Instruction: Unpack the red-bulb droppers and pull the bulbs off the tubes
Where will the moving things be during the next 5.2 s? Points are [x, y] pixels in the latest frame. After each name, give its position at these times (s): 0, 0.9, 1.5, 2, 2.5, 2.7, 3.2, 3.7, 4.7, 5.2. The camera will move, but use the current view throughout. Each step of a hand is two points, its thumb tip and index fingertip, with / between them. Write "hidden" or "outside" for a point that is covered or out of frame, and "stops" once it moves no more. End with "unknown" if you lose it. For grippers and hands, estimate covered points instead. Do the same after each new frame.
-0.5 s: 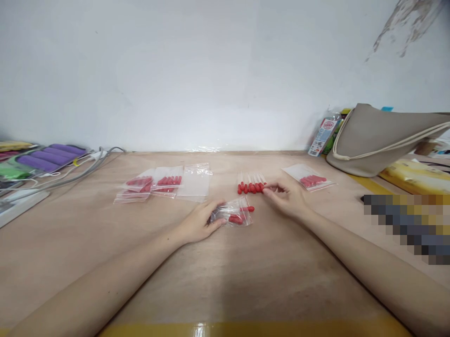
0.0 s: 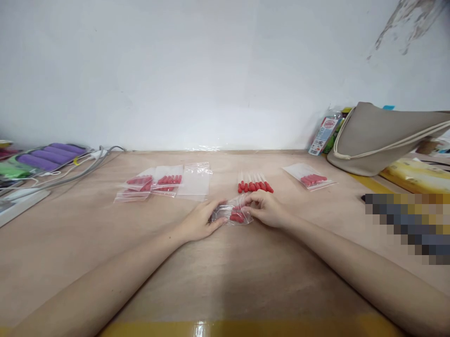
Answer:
small bunch of red-bulb droppers: [236, 214] [237, 212] [249, 209] [254, 198] [269, 170] [259, 174] [255, 179] [260, 182] stops
left hand: [226, 219]/[229, 202] [227, 219]/[230, 204] [227, 219]/[230, 205] [227, 219]/[229, 204] [227, 223]/[230, 204] [227, 223]/[230, 205] [227, 223]/[230, 206] [227, 222]/[230, 206] [228, 225]/[230, 204] [223, 210]/[222, 202]
right hand: [243, 210]/[241, 209] [244, 219]/[245, 214] [253, 218]/[251, 209] [265, 193]/[262, 189] [274, 171]/[273, 167] [262, 177]/[256, 174] [256, 174]/[254, 174] [260, 181]/[259, 180] [241, 212]/[236, 207] [248, 229]/[236, 216]

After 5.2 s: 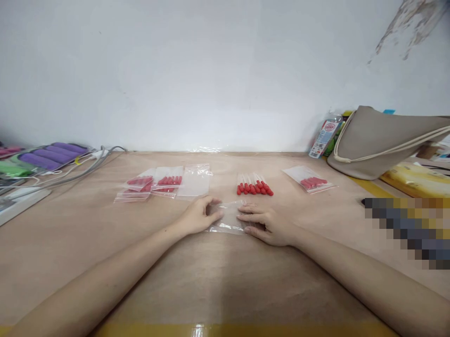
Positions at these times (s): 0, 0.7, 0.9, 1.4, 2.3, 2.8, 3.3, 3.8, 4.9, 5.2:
clear zip bag: [229, 217] [198, 181] [196, 182] stops
clear zip bag: [309, 179] [301, 175] [302, 175] [230, 203] [232, 216] stops
left hand: [223, 211]/[222, 203] [188, 180]/[190, 174] [190, 182]/[190, 184] [192, 180]/[193, 179] [235, 220]/[241, 207] [235, 212]/[243, 213] [235, 211]/[244, 214] [236, 211]/[242, 213] [239, 215]/[239, 218] [239, 217]/[238, 217]
right hand: [248, 231]/[236, 218] [300, 182]/[303, 180] [306, 181]/[307, 187] [256, 208]/[245, 200] [249, 211]/[245, 214] [246, 216]/[246, 220] stops

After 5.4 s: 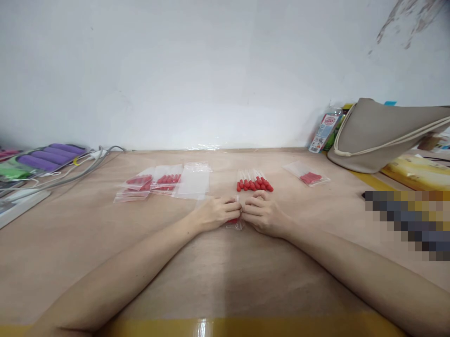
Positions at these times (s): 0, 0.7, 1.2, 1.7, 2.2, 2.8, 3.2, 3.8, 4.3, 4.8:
clear zip bag: [234, 215] [230, 210] stops
small bunch of red-bulb droppers: hidden [230, 204] [231, 207] [243, 202] [259, 185] [272, 181] stops
pair of red-bulb droppers: hidden hidden hidden hidden [236, 209] [236, 209] [236, 209] [237, 209] [246, 208] [278, 167]
left hand: [237, 214]/[234, 215] [228, 212]/[233, 196] [223, 219]/[226, 204] stops
right hand: [244, 212]/[247, 219] [242, 208]/[239, 208] [237, 220]/[239, 205] [243, 207]/[241, 199] [268, 184]/[265, 176] [277, 184]/[270, 179] [280, 191]/[272, 177] [241, 218]/[238, 211] [249, 215]/[246, 208] [285, 166]/[287, 159]

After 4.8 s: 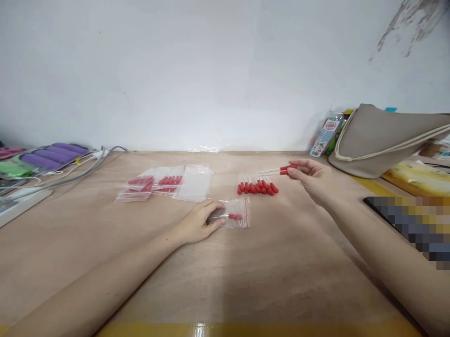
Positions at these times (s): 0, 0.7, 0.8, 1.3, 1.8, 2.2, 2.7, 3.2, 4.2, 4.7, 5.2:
clear zip bag: [229, 213] [230, 214] [229, 214] [229, 213] [229, 213] [232, 213] [231, 215] [229, 217] [191, 181] stops
clear zip bag: [309, 179] [309, 179] [309, 179] [309, 179] [309, 179] [309, 179] [309, 179] [309, 179] [302, 173] [228, 195] [223, 226]
pair of red-bulb droppers: [280, 170] [269, 184] [268, 183] [268, 183] [268, 183] hidden hidden hidden hidden hidden hidden
red-bulb dropper: [230, 216] [230, 216] [230, 216] [230, 216] [247, 202] [271, 172] [257, 184] [259, 183] hidden hidden hidden
left hand: [224, 221]/[227, 209] [224, 221]/[228, 209] [224, 221]/[228, 209] [225, 220]/[228, 209] [225, 224]/[229, 206] [228, 221]/[232, 209] [232, 239]/[244, 221] [225, 212]/[225, 199] [190, 185]/[189, 179] [205, 194]/[207, 186] [230, 219]/[236, 209]
right hand: [287, 170]/[288, 163] [275, 189]/[267, 183] [272, 191]/[268, 181] [242, 217]/[240, 215] [255, 199]/[254, 198] [277, 174]/[277, 172] [255, 191]/[254, 188] [245, 237]/[240, 229] [310, 181]/[310, 183] [257, 203]/[249, 198] [252, 212]/[255, 216]

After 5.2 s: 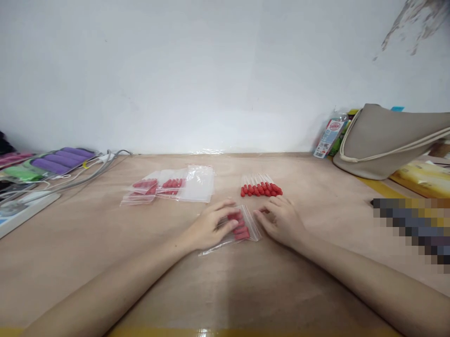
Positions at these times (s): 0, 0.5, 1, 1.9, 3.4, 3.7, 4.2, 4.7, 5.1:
clear zip bag: [228, 230] [229, 229] [225, 232] [224, 234] [233, 228] [236, 225] [237, 225] [237, 222] [238, 221]
small bunch of red-bulb droppers: hidden hidden hidden hidden hidden [238, 219] [242, 218] [251, 210] [280, 174]
left hand: [234, 222]/[240, 212] [238, 224]/[245, 213] [239, 224]/[244, 222] [234, 219]/[238, 224] [233, 225]/[239, 212] [237, 238]/[240, 212] [238, 237]/[241, 211] stops
right hand: [256, 214]/[260, 219] [247, 223]/[250, 232] [237, 231]/[247, 236] [247, 229]/[249, 231] [249, 216]/[243, 219] [243, 221]/[245, 222] [243, 218]/[243, 216] [259, 203]/[256, 203] [291, 166]/[289, 167]

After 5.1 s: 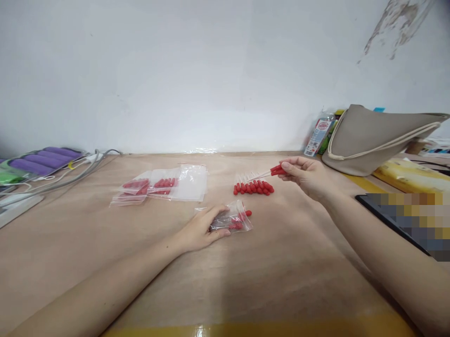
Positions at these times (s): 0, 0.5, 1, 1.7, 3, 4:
small bunch of red-bulb droppers: [271, 172] [247, 179] [246, 183] stops
small bunch of red-bulb droppers: [234, 222] [234, 222] [234, 222] [232, 223] [242, 224] [268, 182]
right hand: [281, 164]/[279, 165] [247, 181]/[244, 181] [251, 197]/[250, 199] [239, 217]/[237, 216] [248, 231]/[245, 226] [273, 174]/[273, 174]

